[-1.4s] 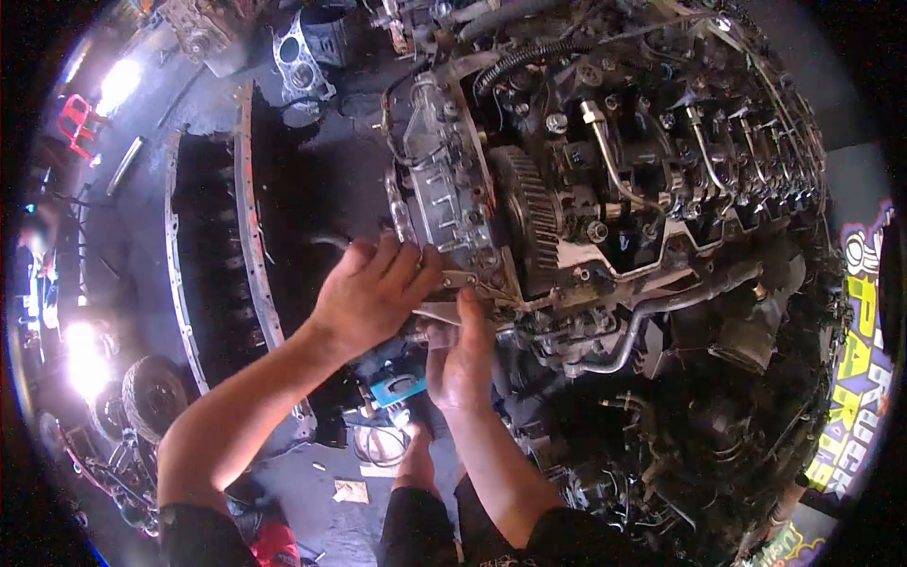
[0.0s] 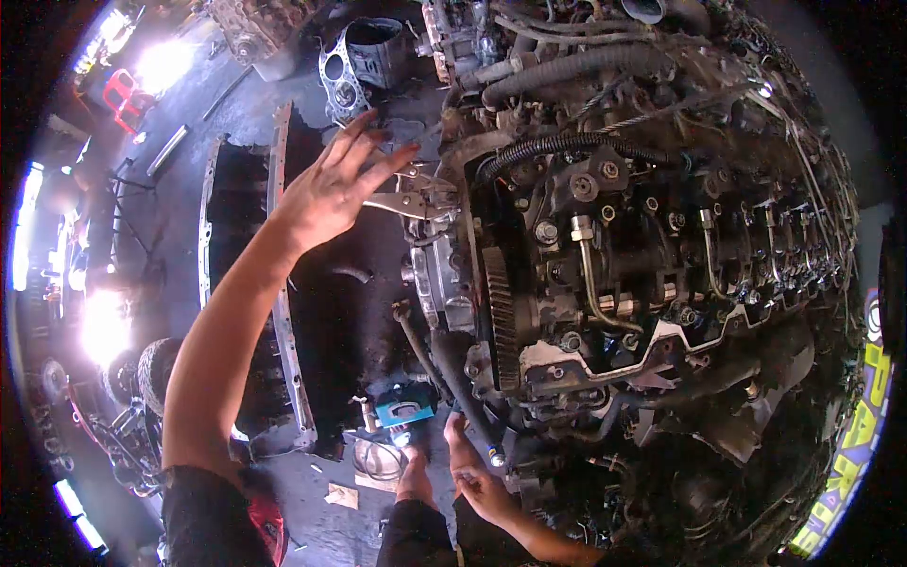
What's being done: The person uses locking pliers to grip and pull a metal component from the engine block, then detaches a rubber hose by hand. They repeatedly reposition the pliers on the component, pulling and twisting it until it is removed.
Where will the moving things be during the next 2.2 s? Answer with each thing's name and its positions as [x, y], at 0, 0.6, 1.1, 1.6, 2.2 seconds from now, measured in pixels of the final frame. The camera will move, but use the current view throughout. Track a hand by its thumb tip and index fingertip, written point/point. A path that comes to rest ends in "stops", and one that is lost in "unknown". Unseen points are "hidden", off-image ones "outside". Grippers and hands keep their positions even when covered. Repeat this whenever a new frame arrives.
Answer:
metal locking pliers: [407, 203] [412, 196] [406, 237] [339, 438] [226, 466]
left hand: [351, 182]/[409, 147] [372, 181]/[386, 165] [372, 256]/[373, 231] [343, 469]/[334, 459] [230, 504]/[222, 479]
right hand: [458, 480]/[458, 473] [469, 478]/[468, 471] [467, 483]/[467, 478] [489, 495]/[488, 489] [487, 519]/[486, 501]

